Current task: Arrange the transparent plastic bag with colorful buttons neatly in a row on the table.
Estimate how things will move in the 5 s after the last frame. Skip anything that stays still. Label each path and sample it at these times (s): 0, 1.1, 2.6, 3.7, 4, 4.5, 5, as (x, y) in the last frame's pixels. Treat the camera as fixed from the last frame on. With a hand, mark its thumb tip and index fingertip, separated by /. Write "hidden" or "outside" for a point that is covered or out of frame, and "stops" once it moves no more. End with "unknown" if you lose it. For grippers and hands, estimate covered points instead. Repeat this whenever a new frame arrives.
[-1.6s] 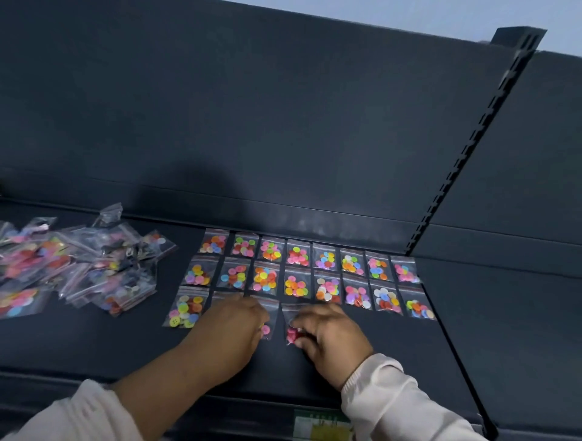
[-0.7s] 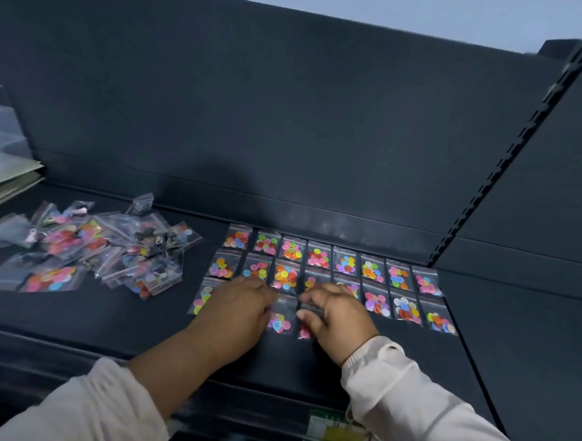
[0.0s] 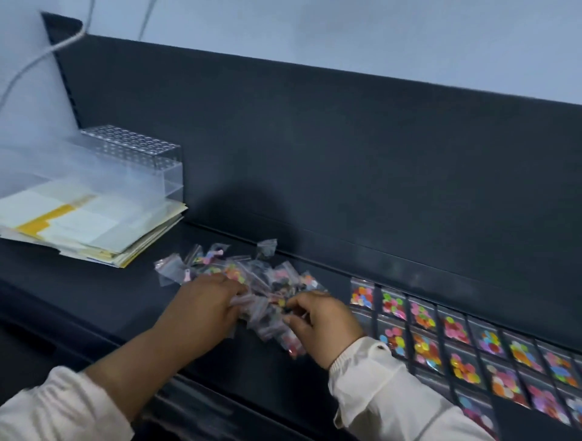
bag of multicolored buttons: hidden (205, 316) (323, 298) outside outside outside outside
bag of pink, yellow and green buttons: hidden (206, 268) (302, 258) (561, 396) (569, 398) outside outside
left hand: (233, 316)/(236, 302) (200, 268)/(204, 273) (322, 279)/(316, 264) (502, 375)/(506, 375) (513, 388)/(511, 379) outside outside/(565, 438)
right hand: (284, 312)/(281, 302) (215, 315)/(213, 314) (327, 280)/(314, 282) outside outside/(523, 435) outside outside

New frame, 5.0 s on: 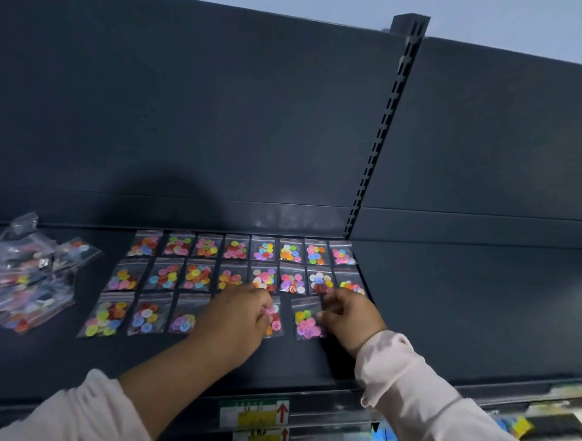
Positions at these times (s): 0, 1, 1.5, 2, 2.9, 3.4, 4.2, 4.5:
bag of pink, yellow and green buttons: (307, 320) (295, 320) (296, 317) stops
bag of mostly orange buttons: hidden hidden hidden hidden outside outside outside (67, 240)
bag of green, orange and blue buttons: hidden hidden hidden hidden outside outside outside (29, 251)
left hand: (274, 305)/(275, 302) (247, 313)/(257, 309) (97, 299)/(95, 272) outside outside outside outside (36, 238)/(41, 240)
right hand: (318, 313)/(319, 303) (294, 306)/(289, 292) (153, 288)/(153, 248) outside outside outside outside (60, 241)/(56, 227)

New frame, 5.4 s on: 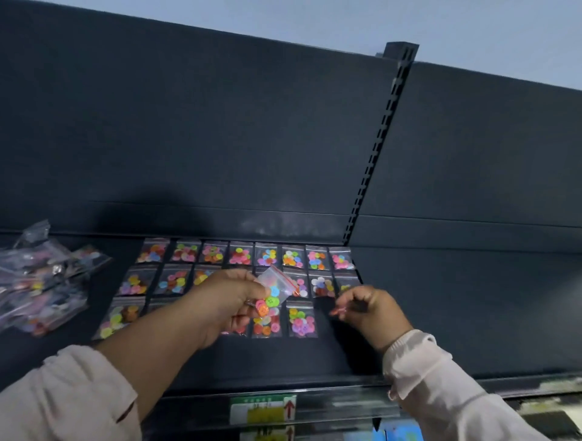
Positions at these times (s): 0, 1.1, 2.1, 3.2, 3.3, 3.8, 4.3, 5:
bag of mostly orange buttons: (339, 311) (328, 321) (332, 319) hidden hidden hidden hidden hidden
bag of green, orange and blue buttons: (272, 293) (298, 297) (364, 319) hidden hidden hidden hidden hidden
left hand: (267, 295)/(261, 290) (290, 304)/(290, 297) (345, 343)/(352, 312) (178, 300)/(176, 277) (137, 292)/(136, 265) outside outside outside
right hand: (341, 321)/(339, 311) (336, 311)/(334, 304) (367, 325)/(361, 318) (235, 273)/(226, 252) (194, 272)/(184, 251) (14, 273)/(23, 261) outside outside

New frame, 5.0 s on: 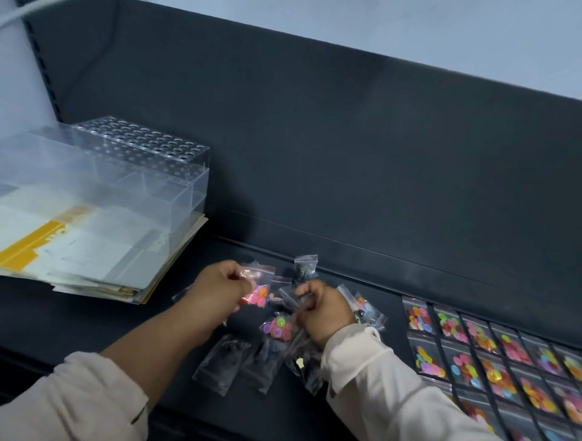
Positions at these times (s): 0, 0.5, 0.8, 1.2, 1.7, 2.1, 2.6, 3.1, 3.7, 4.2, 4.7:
bag of red, purple and green buttons: (279, 327) (278, 325) (283, 308) (319, 327) (450, 364) (563, 429) outside outside outside outside outside
bag of pink and orange buttons: (257, 287) (256, 289) (252, 286) (306, 292) (400, 333) (476, 386) (456, 412) (462, 415) outside outside outside
left hand: (250, 286)/(247, 286) (250, 288)/(248, 290) (246, 284)/(245, 287) (310, 294)/(310, 295) (419, 341)/(418, 332) (510, 412)/(480, 381) (450, 415)/(462, 408) (464, 424)/(446, 395) outside/(499, 435) outside outside
right hand: (303, 314)/(293, 301) (292, 329)/(293, 323) (294, 310)/(298, 312) (321, 321)/(327, 310) (436, 343)/(435, 346) (522, 405)/(541, 416) outside outside outside outside outside

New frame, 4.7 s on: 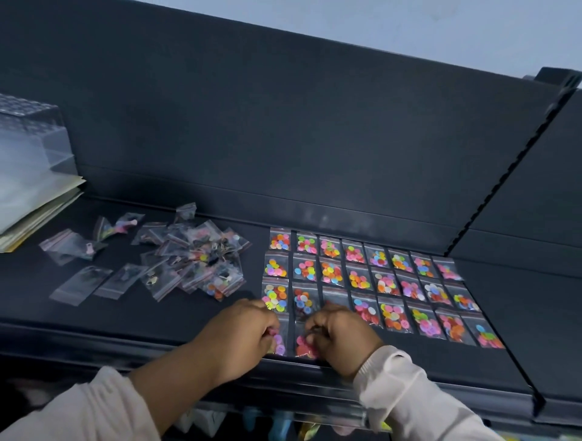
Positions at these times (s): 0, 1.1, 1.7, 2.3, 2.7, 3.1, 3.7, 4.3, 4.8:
bag of yellow, pink and blue buttons: (105, 229) (102, 224) (121, 219) (178, 219) (232, 230) (225, 236) (235, 235) (263, 249) (331, 286)
bag of pink, white and yellow buttons: hidden hidden hidden hidden (196, 232) (192, 228) (197, 227) (246, 249) (301, 286)
left hand: (278, 329)/(281, 327) (101, 223)/(102, 218) (113, 210)/(107, 212) (168, 201)/(168, 201) (189, 264)/(204, 239) (184, 245)/(195, 246) (185, 229)/(191, 239) (248, 236)/(252, 241) (305, 284)/(299, 285)
right hand: (308, 330)/(299, 327) (165, 230)/(166, 224) (123, 214)/(127, 202) (182, 221)/(179, 212) (233, 234)/(235, 229) (226, 239)/(228, 234) (235, 240)/(239, 233) (260, 249)/(270, 242) (332, 287)/(340, 283)

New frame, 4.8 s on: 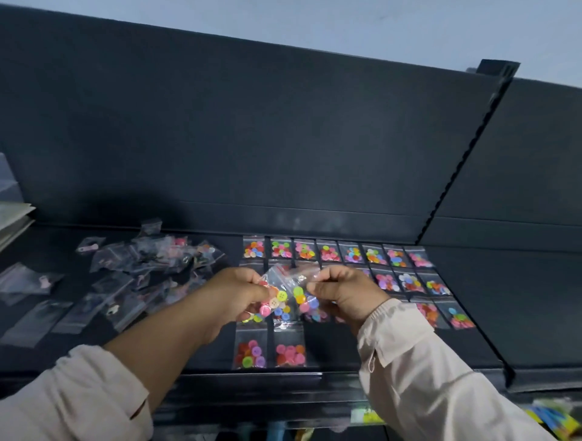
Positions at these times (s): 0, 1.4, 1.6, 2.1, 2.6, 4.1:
bag of yellow, pink and blue buttons: (305, 291) (335, 358) (335, 358) (339, 354) (336, 353) hidden
bag of pink, white and yellow buttons: (275, 296) (314, 310) (344, 314) (364, 345) (358, 348) hidden
left hand: (278, 293)/(272, 295) (313, 314)/(310, 310) (343, 318)/(338, 313) (333, 342)/(338, 333) (327, 343)/(331, 342) (112, 258)/(122, 256)
right hand: (306, 292)/(313, 288) (333, 318)/(337, 323) (348, 324)/(358, 321) (372, 349)/(380, 347) (362, 349)/(353, 350) (138, 286)/(143, 265)

